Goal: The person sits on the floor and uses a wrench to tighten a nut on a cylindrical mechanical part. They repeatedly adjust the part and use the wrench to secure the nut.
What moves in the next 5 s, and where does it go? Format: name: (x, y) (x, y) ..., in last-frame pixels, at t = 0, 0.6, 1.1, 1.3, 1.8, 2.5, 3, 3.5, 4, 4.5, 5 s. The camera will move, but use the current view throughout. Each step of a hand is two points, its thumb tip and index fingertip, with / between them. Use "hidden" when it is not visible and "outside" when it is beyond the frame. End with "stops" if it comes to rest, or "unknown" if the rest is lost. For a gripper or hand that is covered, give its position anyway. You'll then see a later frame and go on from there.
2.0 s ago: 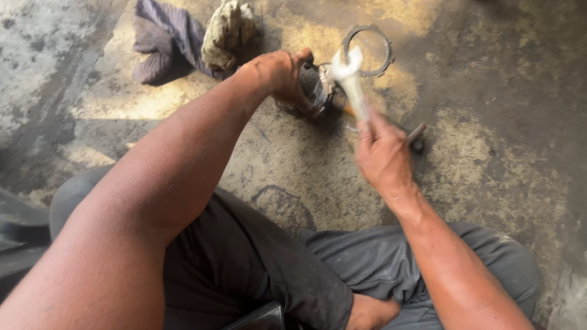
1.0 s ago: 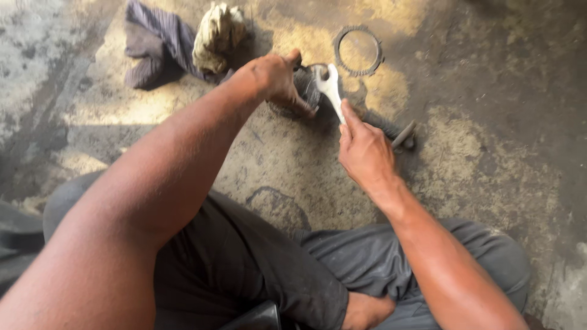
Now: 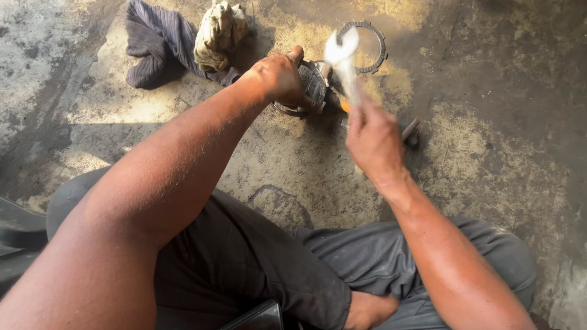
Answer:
silver open-end wrench: (356, 103) (349, 120) (351, 113) (363, 101) (361, 101) (354, 110) (361, 108) (361, 114) (358, 124) (360, 128) (372, 108)
left hand: (315, 113)/(291, 46) (314, 118)/(292, 57) (314, 118)/(291, 48) (316, 116)/(291, 51) (314, 117)/(290, 50) (317, 118)/(293, 47) (316, 117)/(290, 46) (317, 114)/(287, 41) (312, 119)/(287, 58) (309, 120)/(304, 42) (306, 120)/(310, 50)
right hand: (353, 114)/(357, 89) (341, 117)/(345, 87) (355, 122)/(357, 100) (355, 108)/(361, 81) (358, 106)/(363, 82) (354, 112)/(357, 90) (360, 115)/(362, 97) (357, 117)/(363, 93) (354, 127)/(353, 101) (355, 132)/(353, 104) (367, 107)/(368, 86)

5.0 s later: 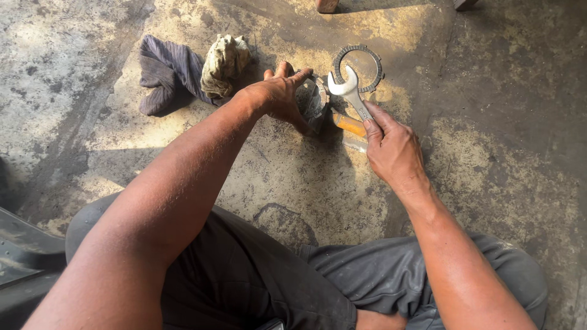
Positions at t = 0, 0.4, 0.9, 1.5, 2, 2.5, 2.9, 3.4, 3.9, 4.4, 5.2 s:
silver open-end wrench: (370, 121) (366, 123) (353, 130) (354, 131) (355, 133) (355, 135) (371, 110) (368, 109) (372, 106) (363, 119) (359, 124)
left hand: (308, 136)/(308, 69) (311, 128)/(312, 64) (312, 126)/(310, 62) (314, 126)/(309, 60) (313, 124)/(308, 60) (312, 122)/(308, 60) (311, 123)/(309, 58) stops
right hand: (365, 120)/(365, 100) (361, 120)/(362, 98) (362, 136)/(355, 119) (361, 134)/(357, 120) (356, 136)/(356, 116) (352, 130)/(351, 113) (367, 116)/(364, 98) (363, 116)/(361, 100) (368, 117)/(363, 106) (366, 126)/(357, 118) (361, 120)/(355, 110)

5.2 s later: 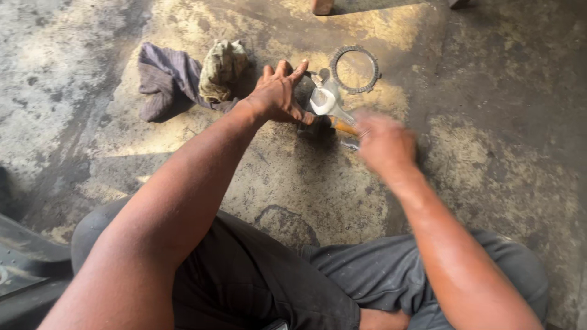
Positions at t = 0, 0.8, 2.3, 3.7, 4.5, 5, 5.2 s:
silver open-end wrench: (358, 126) (350, 139) (350, 208) stops
small flat metal blade: (349, 144) hidden (353, 162) (321, 105) (323, 98) (324, 106) (322, 95)
left hand: (313, 127)/(307, 59) (309, 129)/(301, 66) (313, 137)/(322, 81) (313, 126)/(318, 86) stops
right hand: (360, 122)/(354, 112) (352, 143)/(349, 141) (358, 170)/(362, 165) (332, 104)/(322, 99) (329, 99)/(325, 99) (332, 102)/(327, 105) (337, 100)/(327, 102)

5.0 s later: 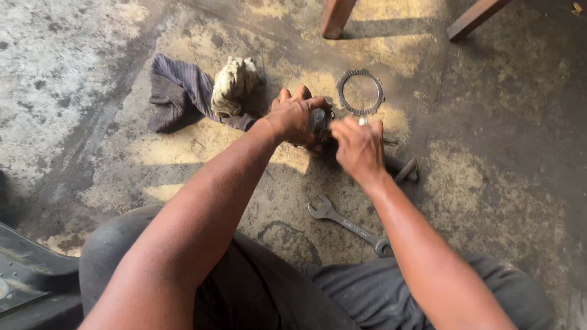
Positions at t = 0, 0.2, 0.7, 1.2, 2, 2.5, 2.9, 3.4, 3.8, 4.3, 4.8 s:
small flat metal blade: (332, 126) (330, 115) (331, 128) (327, 122) (320, 112) (320, 114) (322, 114) (319, 111) (321, 108) stops
left hand: (314, 147)/(326, 108) (317, 153)/(325, 106) (311, 138)/(326, 101) (312, 153)/(321, 102) (322, 141)/(314, 94) (318, 146)/(314, 99) (320, 147)/(313, 100) (319, 151)/(319, 112) (321, 151)/(319, 103) (320, 151)/(319, 96) (318, 149)/(317, 93)
right hand: (337, 121)/(332, 124) (342, 120)/(332, 121) (333, 122)/(329, 119) (339, 120)/(338, 117) (328, 119)/(325, 121) (331, 124)/(329, 133) (329, 122)/(331, 122) (332, 127)/(319, 114) (330, 127)/(322, 119) (334, 128)/(326, 109) (331, 134)/(322, 118)

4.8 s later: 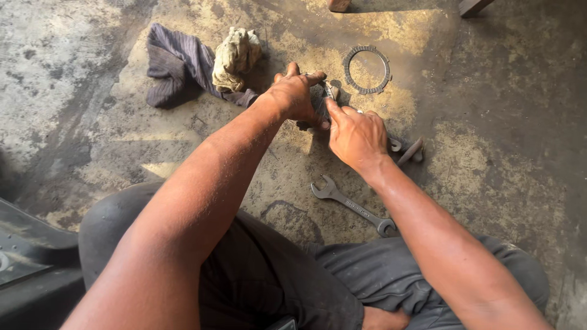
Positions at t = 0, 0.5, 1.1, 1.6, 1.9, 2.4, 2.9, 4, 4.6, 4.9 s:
small flat metal blade: (329, 93) (330, 96) (329, 95) (329, 92) (331, 102) (331, 105) (328, 109) (328, 109) (325, 103) (325, 99)

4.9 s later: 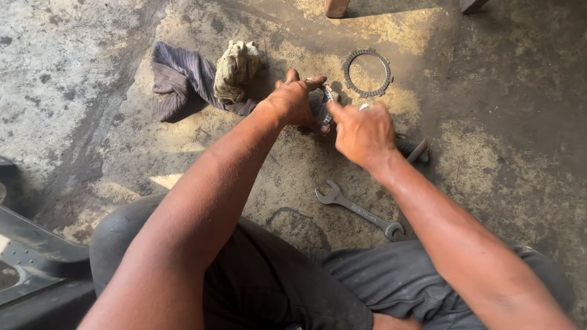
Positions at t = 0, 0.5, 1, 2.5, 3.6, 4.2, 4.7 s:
left hand: (324, 137)/(327, 76) (325, 139)/(332, 82) (324, 140)/(333, 80) (329, 133)/(316, 75) (328, 138)/(316, 77) (333, 140)/(303, 75) (333, 128)/(316, 73)
right hand: (343, 121)/(331, 112) (357, 106)/(345, 97) (349, 90)/(357, 95) (340, 109)/(327, 107) (338, 114)/(326, 114) (342, 102)/(335, 97) (342, 98)/(331, 88)

